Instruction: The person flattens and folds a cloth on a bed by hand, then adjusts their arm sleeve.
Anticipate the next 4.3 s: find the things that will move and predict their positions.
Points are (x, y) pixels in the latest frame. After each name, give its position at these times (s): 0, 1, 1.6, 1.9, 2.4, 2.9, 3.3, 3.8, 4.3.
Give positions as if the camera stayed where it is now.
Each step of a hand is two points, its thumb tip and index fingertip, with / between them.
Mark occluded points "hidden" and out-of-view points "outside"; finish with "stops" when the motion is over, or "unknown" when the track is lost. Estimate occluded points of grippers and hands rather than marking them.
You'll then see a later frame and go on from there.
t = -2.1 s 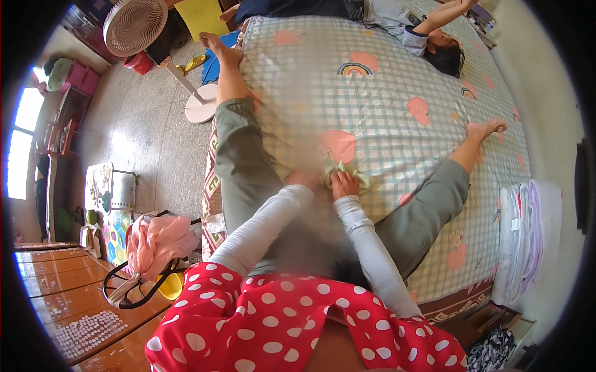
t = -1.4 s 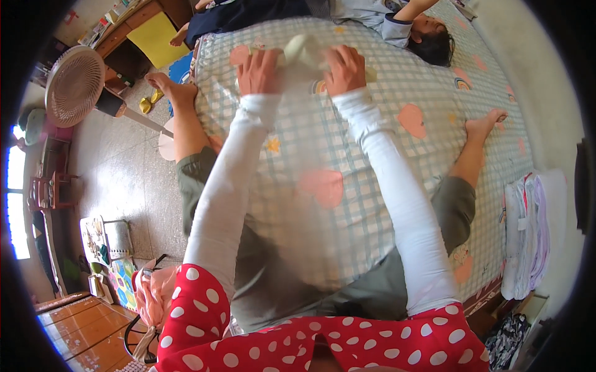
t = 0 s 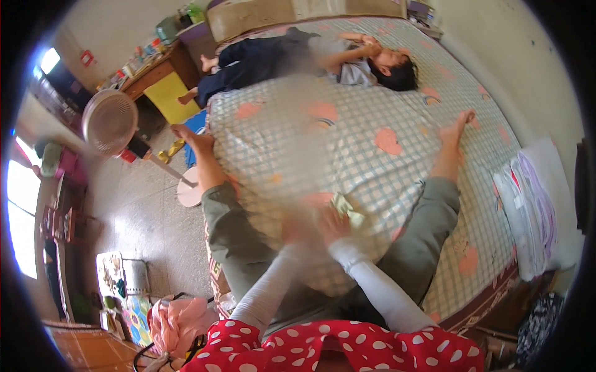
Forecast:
pale green cloth: (337, 208) (304, 122) (313, 153) (326, 185) (343, 220) (328, 226) (323, 204) (303, 112) (309, 127)
left hand: (315, 230)/(308, 211) (310, 126)/(303, 109) (317, 166)/(308, 151) (329, 200)/(323, 186) (321, 249)/(321, 234) (319, 248)/(318, 234) (320, 212)/(320, 201) (297, 126)/(296, 107) (308, 141)/(294, 127)
right hand: (326, 227)/(325, 213) (328, 125)/(330, 109) (320, 165)/(323, 149) (334, 200)/(335, 187) (337, 249)/(335, 233) (334, 242)/(332, 237) (332, 206)/(328, 201) (318, 123)/(314, 115) (312, 138)/(315, 121)

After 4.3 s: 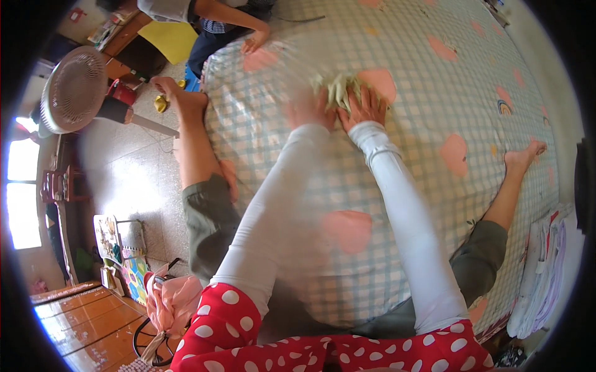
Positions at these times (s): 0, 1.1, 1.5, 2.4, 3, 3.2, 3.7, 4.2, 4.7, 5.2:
pale green cloth: (339, 91) (360, 195) (361, 211) (347, 203) (320, 212) (324, 218) (307, 219) (339, 222) (344, 160) (333, 100)
left hand: (336, 111)/(318, 87) (359, 202)/(356, 184) (364, 196)/(361, 187) (244, 213)/(227, 205) (221, 246)/(221, 248) (228, 257)/(227, 257) (228, 280)/(222, 277) (318, 230)/(307, 210) (297, 176)/(295, 149) (315, 120)/(297, 88)
right hand: (341, 108)/(350, 85) (362, 205)/(370, 192) (417, 181)/(428, 152) (351, 214)/(355, 204) (336, 224)/(345, 211) (341, 227)/(345, 215) (329, 226)/(330, 219) (366, 227)/(376, 217) (397, 164)/(401, 154) (376, 110)/(388, 90)

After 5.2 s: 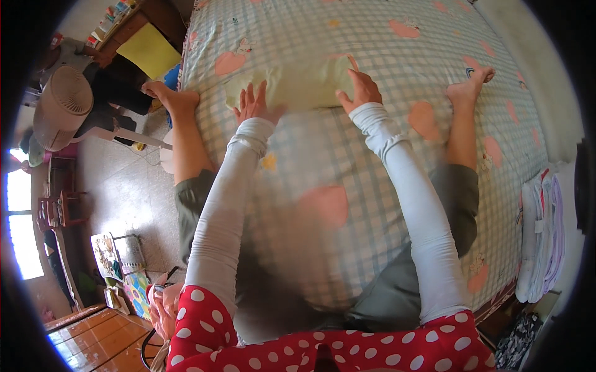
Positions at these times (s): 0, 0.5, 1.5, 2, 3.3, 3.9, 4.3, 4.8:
pale green cloth: (298, 86) (295, 99) (324, 210) (300, 118) (315, 194) (315, 189) (289, 79) (287, 88)
left hand: (283, 107)/(263, 80) (296, 102)/(279, 84) (329, 228)/(321, 213) (290, 135)/(282, 118) (305, 201)/(291, 182) (310, 209)/(311, 191) (292, 81)/(275, 67) (276, 100)/(266, 84)
right hand: (340, 89)/(349, 68) (311, 104)/(322, 77) (349, 227)/(344, 210) (332, 128)/(322, 110) (326, 208)/(335, 183) (335, 190)/(327, 173) (313, 70)/(318, 52) (293, 90)/(308, 68)

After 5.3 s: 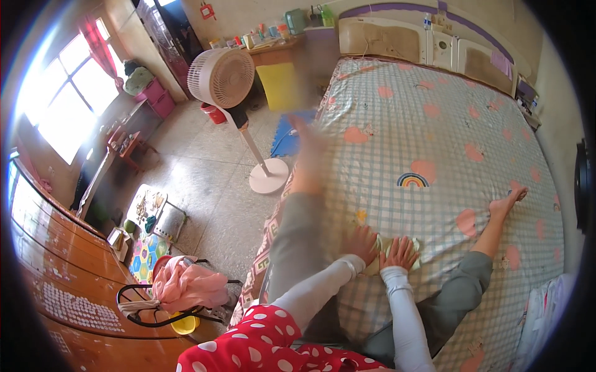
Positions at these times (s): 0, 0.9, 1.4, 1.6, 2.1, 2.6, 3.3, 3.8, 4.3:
pale green cloth: (384, 249) (393, 216) (388, 170) (392, 172) (383, 231) (374, 274) (404, 165) (392, 170) (381, 234)
left hand: (376, 249)/(374, 231) (375, 211)/(381, 199) (388, 167)/(377, 151) (390, 173)/(383, 157) (375, 238)/(372, 219) (365, 279)/(366, 260) (396, 164)/(399, 152) (387, 182)/(381, 166) (371, 248)/(367, 227)
right hand: (382, 253)/(398, 238) (408, 207)/(408, 200) (399, 165)/(409, 155) (395, 173)/(405, 162) (381, 240)/(394, 225) (376, 286)/(389, 270) (411, 167)/(410, 156) (395, 183)/(405, 170) (379, 252)/(391, 234)

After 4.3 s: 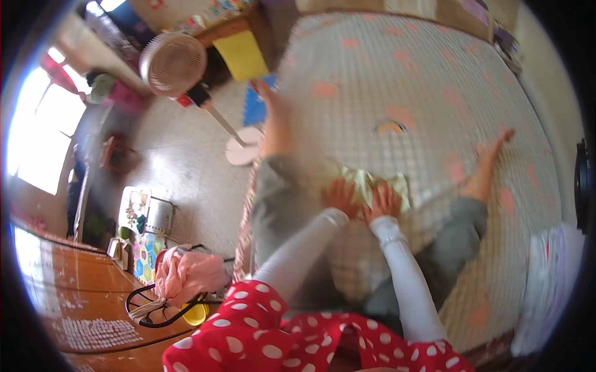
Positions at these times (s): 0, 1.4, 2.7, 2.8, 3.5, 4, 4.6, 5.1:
pale green cloth: (365, 188) (378, 110) (373, 144) (357, 116) (334, 141) (354, 220) (373, 163) (383, 112)
left hand: (357, 204)/(349, 182) (372, 122)/(366, 107) (358, 169)/(365, 157) (341, 126)/(347, 114) (322, 146)/(314, 131) (346, 232)/(338, 215) (374, 176)/(372, 151) (379, 122)/(373, 104)
right hand: (366, 207)/(376, 187) (378, 119)/(387, 106) (374, 164)/(373, 151) (360, 129)/(361, 114) (340, 152)/(343, 132) (356, 233)/(359, 217) (388, 168)/(394, 157) (392, 109)/(400, 98)

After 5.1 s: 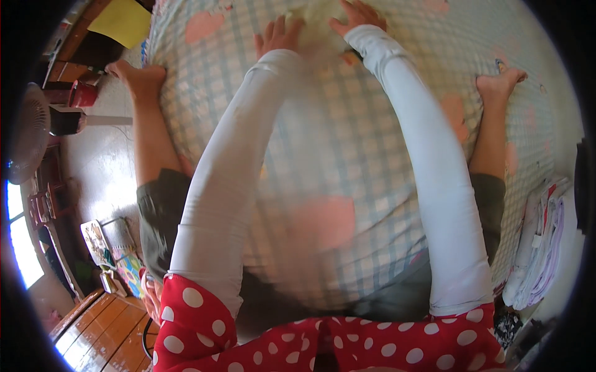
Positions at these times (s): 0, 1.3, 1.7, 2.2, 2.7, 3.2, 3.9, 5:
pale green cloth: (319, 26) (337, 192) (339, 197) (347, 198) (306, 66) (283, 37) (325, 173) (313, 274)
left hand: (315, 43)/(299, 18) (324, 243)/(322, 238) (325, 252)/(323, 251) (320, 222)/(321, 201) (274, 83)/(283, 61) (270, 50)/(256, 31) (297, 197)/(289, 169) (386, 345)/(391, 335)
right hand: (334, 19)/(345, 1) (363, 224)/(363, 218) (362, 229)/(361, 222) (361, 203)/(368, 185) (328, 73)/(333, 54) (280, 41)/(288, 15) (318, 195)/(318, 169) (428, 117)/(424, 112)

